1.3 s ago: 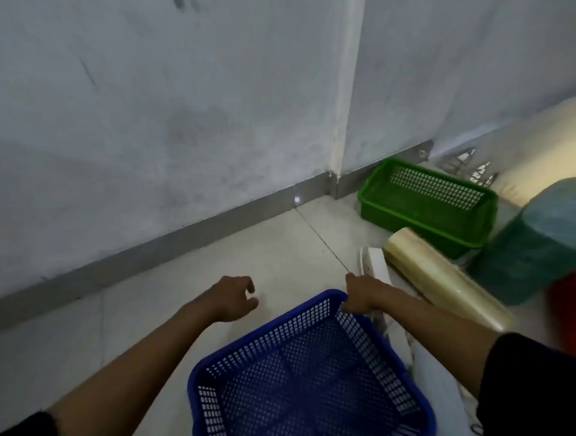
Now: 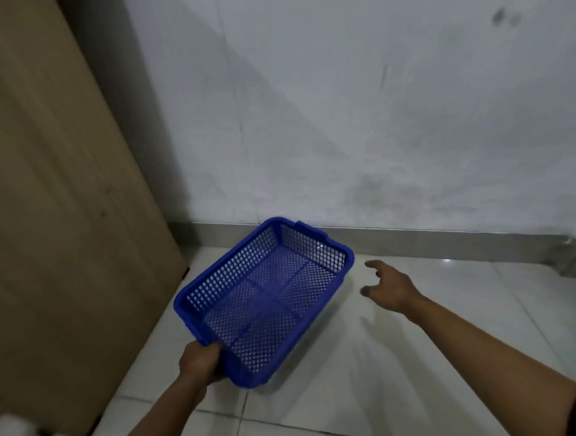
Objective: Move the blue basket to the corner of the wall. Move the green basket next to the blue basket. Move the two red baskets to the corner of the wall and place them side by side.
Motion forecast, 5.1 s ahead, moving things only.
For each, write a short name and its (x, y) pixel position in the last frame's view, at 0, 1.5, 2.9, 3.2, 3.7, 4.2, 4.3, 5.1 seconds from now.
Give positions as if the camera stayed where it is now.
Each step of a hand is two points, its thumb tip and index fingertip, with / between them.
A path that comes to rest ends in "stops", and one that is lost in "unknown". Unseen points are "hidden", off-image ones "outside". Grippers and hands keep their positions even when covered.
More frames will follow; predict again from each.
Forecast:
blue plastic basket: (265, 298) hidden (293, 277) stops
green plastic basket: hidden outside (496, 269) (443, 292) (423, 295) (507, 320) stops
left hand: (228, 344)/(224, 344) (546, 373)/(534, 339) (433, 327)/(450, 316) (395, 324)/(405, 317) (397, 340)/(392, 327) outside outside outside
right hand: (360, 290)/(367, 261) outside outside (550, 352)/(523, 330) (510, 347)/(508, 334) outside outside unknown

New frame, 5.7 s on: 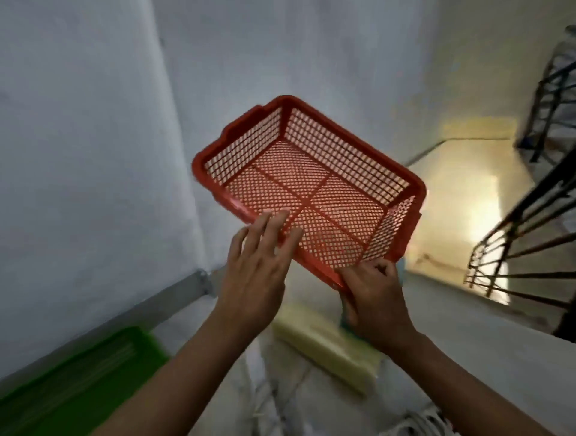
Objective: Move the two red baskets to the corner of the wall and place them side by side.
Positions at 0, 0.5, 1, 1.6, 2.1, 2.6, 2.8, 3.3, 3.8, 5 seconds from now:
red plastic basket: (308, 193) (33, 383) (40, 434) outside stops
red plastic basket: outside outside outside outside outside outside outside outside (238, 360) outside
left hand: (282, 284)/(291, 234) (62, 433)/(71, 430) outside (205, 427)/(200, 391) outside/(362, 412) outside outside outside/(505, 371) outside outside
right hand: (343, 284)/(341, 278) (157, 389)/(143, 388) (165, 421)/(148, 392) (235, 429)/(226, 381) outside/(424, 399) outside outside outside/(546, 435) outside outside

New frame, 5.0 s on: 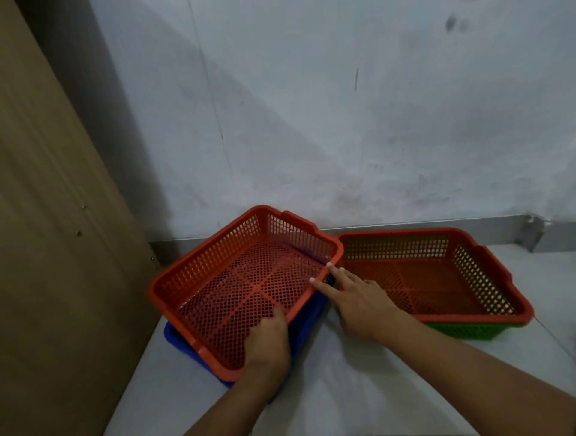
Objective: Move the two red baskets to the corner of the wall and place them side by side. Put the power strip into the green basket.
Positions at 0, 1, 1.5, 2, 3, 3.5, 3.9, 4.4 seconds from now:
red plastic basket: (250, 288) (294, 292) stops
white power strip: outside outside outside outside (425, 303) stops
left hand: (276, 326)/(279, 305) (575, 377)/(546, 333) outside (569, 357)/(535, 314) (428, 314)/(411, 302) outside outside outside
right hand: (338, 314)/(309, 271) outside outside outside (508, 328)/(498, 303) outside outside outside

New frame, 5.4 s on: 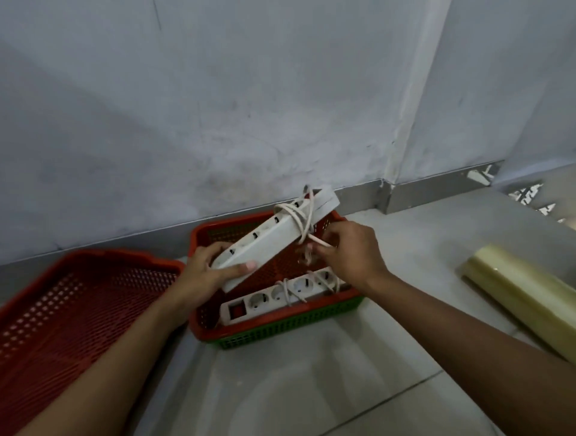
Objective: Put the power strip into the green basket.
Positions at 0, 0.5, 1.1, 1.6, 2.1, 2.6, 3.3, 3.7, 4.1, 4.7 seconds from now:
white power strip: (275, 238) (284, 268) stops
white power strip: outside outside outside outside outside outside (311, 268) (272, 242) stops
left hand: (257, 266)/(248, 252) (244, 289)/(257, 259) (503, 370)/(466, 316) outside outside outside (272, 310)/(252, 259) (247, 263)/(227, 238) (252, 269)/(250, 272) (458, 346)/(428, 317)
right hand: (306, 244)/(317, 247) (316, 278)/(311, 262) (507, 359)/(511, 318) outside outside outside (359, 295)/(344, 239) (303, 243)/(299, 218) (300, 266)/(297, 242) (561, 354)/(573, 313)

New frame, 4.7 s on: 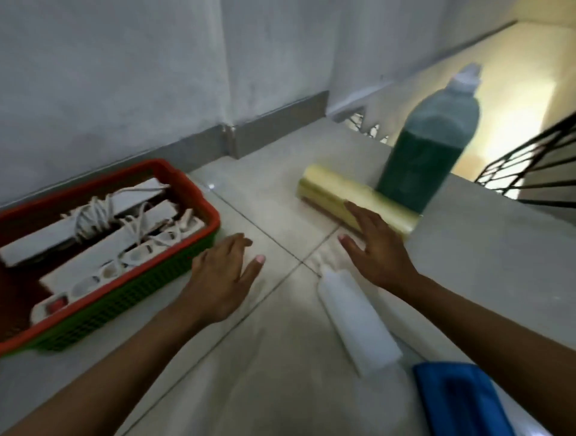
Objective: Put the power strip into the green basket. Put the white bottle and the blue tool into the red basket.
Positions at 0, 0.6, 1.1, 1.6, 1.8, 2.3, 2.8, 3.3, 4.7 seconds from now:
white pump bottle: (356, 319) (346, 308) (244, 276) outside outside outside outside hidden outside
blue tape dispenser: (461, 403) (461, 403) (461, 403) (461, 403) (461, 403) (461, 403) (461, 403) (461, 403) (296, 278)
left hand: (265, 253)/(254, 239) (349, 312)/(328, 299) (278, 285)/(232, 277) outside outside outside outside (320, 284)/(299, 251) (259, 272)/(245, 264)
right hand: (340, 232)/(347, 200) (343, 350)/(357, 301) (248, 339)/(273, 285) outside outside outside outside (325, 286)/(330, 251) (251, 334)/(198, 238)

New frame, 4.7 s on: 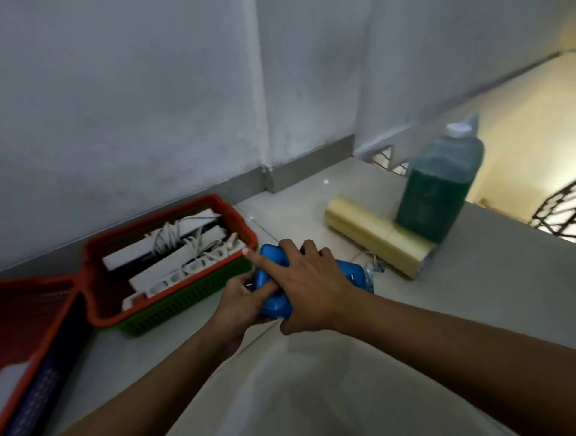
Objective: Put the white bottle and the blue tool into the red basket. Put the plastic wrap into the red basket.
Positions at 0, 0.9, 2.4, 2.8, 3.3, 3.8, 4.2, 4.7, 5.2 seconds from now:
blue tape dispenser: (311, 280) outside hidden hidden hidden outside stops
yellowish roll of plastic wrap: (380, 236) hidden (375, 217) (379, 223) (340, 216) (180, 228) outside outside outside
left hand: (283, 274)/(274, 271) outside (320, 223)/(304, 220) (335, 234)/(323, 235) (284, 217)/(279, 224) (107, 227)/(111, 246) outside outside outside
right hand: (276, 321)/(242, 246) outside (352, 238)/(353, 207) (364, 249)/(372, 204) (326, 243)/(335, 195) (218, 272)/(179, 217) (56, 309)/outside outside outside

